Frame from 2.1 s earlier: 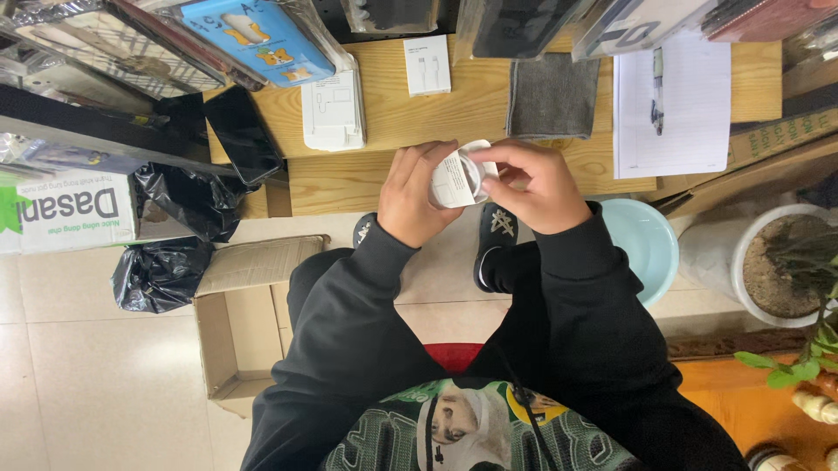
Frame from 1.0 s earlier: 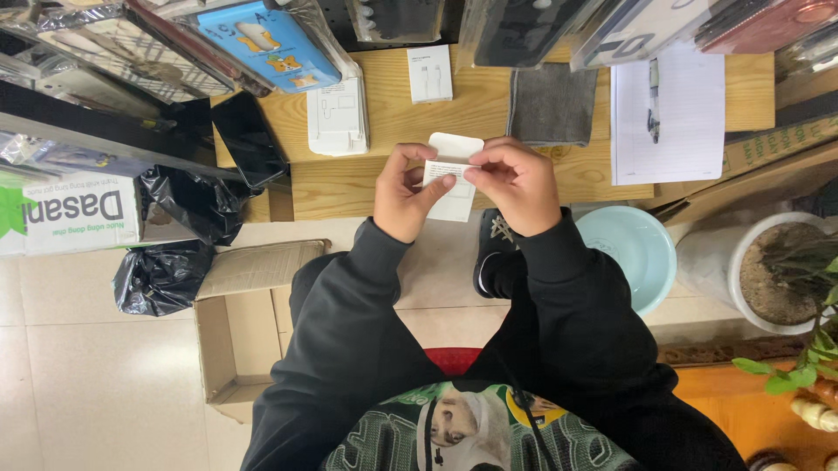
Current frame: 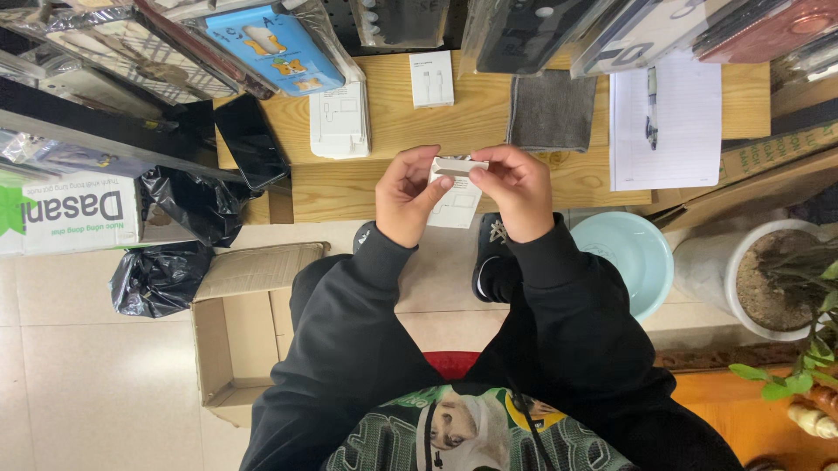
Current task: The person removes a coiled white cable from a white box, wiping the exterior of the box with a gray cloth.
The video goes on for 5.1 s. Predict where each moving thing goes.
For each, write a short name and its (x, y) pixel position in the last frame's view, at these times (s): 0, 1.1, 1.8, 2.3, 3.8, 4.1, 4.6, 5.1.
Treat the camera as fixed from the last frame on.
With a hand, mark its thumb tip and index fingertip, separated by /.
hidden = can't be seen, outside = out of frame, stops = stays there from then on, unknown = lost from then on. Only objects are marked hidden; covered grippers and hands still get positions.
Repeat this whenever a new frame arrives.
white cable box: (454, 194) (452, 208) (449, 210) (454, 196) (412, 181) (413, 199) (431, 197) (449, 196)
gray cloth: (551, 110) (551, 110) (551, 110) (551, 110) (551, 110) (545, 129) (543, 180) (450, 190)
left hand: (454, 184)/(439, 158) (454, 196)/(447, 192) (439, 197)/(441, 193) (454, 189)/(448, 169) (385, 207)/(419, 137) (381, 189)/(423, 161) (399, 184)/(429, 158) (423, 181)/(449, 156)
right hand: (465, 180)/(471, 165) (474, 195)/(466, 190) (464, 200)/(462, 190) (464, 185)/(467, 169) (562, 126)/(552, 155) (572, 132)/(581, 137) (541, 174)/(557, 170) (452, 215)/(448, 172)

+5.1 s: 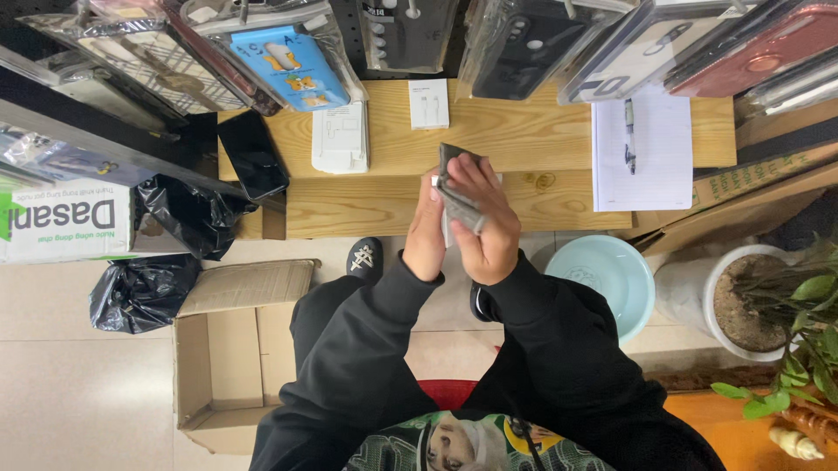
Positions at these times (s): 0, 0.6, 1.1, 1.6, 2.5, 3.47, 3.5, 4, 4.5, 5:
white cable box: (446, 209) (388, 179) (451, 237) (442, 224) (429, 203) (405, 195) (401, 194) (388, 178) (455, 218) (398, 193)
gray cloth: (458, 190) (467, 218) (477, 198) (468, 206) (467, 197) (450, 209) (447, 211) (448, 226) (491, 192) (443, 215)
left hand: (422, 194)/(447, 172) (373, 188)/(374, 152) (459, 271)/(464, 224) (467, 241)/(454, 212) (412, 188)/(423, 196) (389, 181)/(405, 185) (383, 180)/(400, 183) (367, 177)/(386, 149) (437, 199)/(439, 170) (378, 178)/(382, 165)
right hand: (452, 224)/(449, 184) (508, 204)/(495, 199) (504, 227)/(479, 199) (486, 241)/(469, 207) (466, 236)/(467, 194) (455, 247)/(447, 208) (452, 249)/(443, 211) (470, 219)/(457, 205) (509, 209)/(499, 190) (454, 251)/(437, 222)

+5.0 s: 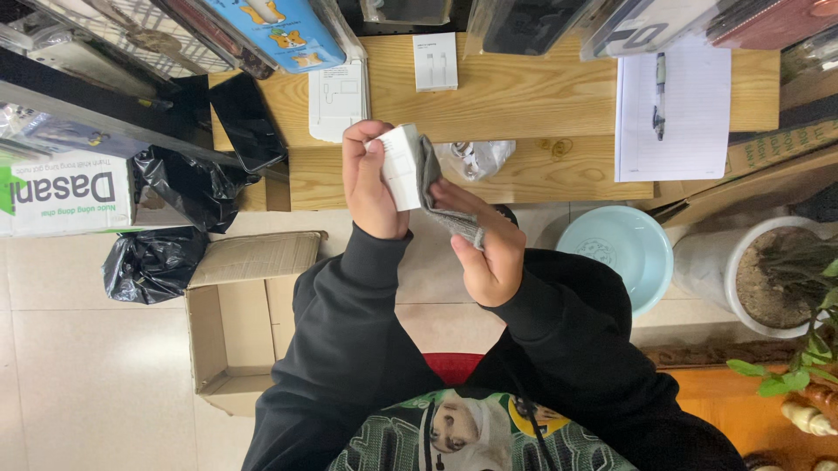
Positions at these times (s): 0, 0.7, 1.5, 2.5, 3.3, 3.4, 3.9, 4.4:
white cable box: (399, 166) (401, 169) (437, 166) (414, 160) (435, 160) (421, 160) (413, 191) (424, 175)
gray cloth: (440, 196) (444, 192) (501, 175) (447, 194) (497, 174) (489, 168) (450, 176) (494, 153)
left hand: (377, 150)/(381, 135) (371, 148)/(382, 145) (420, 156)/(426, 137) (395, 155)/(405, 144) (420, 175)/(404, 112) (391, 161)/(408, 121) (403, 169)/(456, 145) (388, 150)/(436, 126)
right hand: (458, 232)/(440, 199) (460, 219)/(441, 188) (521, 202)/(508, 176) (452, 245)/(441, 206) (516, 176)/(508, 151) (498, 208)/(490, 180) (427, 239)/(414, 201) (500, 196)/(489, 206)

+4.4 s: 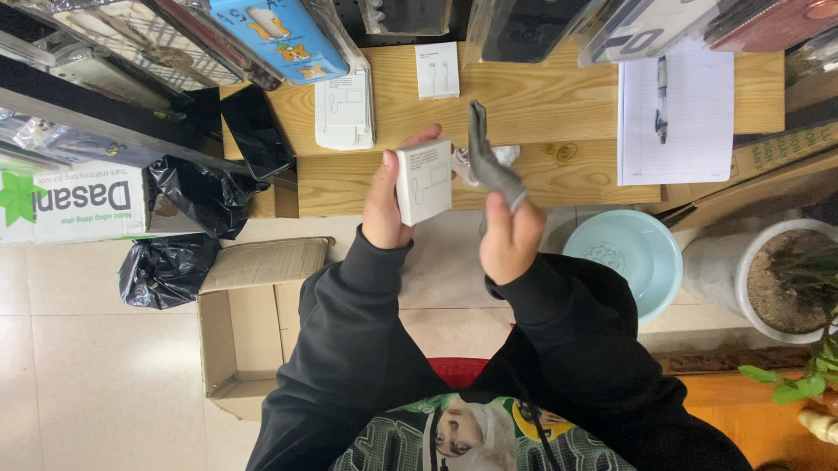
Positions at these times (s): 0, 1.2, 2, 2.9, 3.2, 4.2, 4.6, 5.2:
white cable box: (424, 182) (440, 204) (430, 196) (449, 157) (441, 155) (435, 78) (433, 70) (437, 69)
gray cloth: (490, 160) (538, 128) (555, 114) stops
left hand: (389, 158)/(436, 134) (406, 173)/(471, 163) (390, 170)/(453, 150) (436, 179)/(413, 143) (426, 165)/(413, 141) (444, 111)/(413, 67) (445, 126)/(408, 56) (452, 113)/(410, 62)
right hand: (498, 201)/(488, 211) (564, 127)/(554, 125) (579, 112)/(607, 130) (470, 181)/(478, 145) (453, 199)/(470, 137) (445, 112)/(457, 68) (449, 107)/(454, 68) (456, 103)/(468, 68)

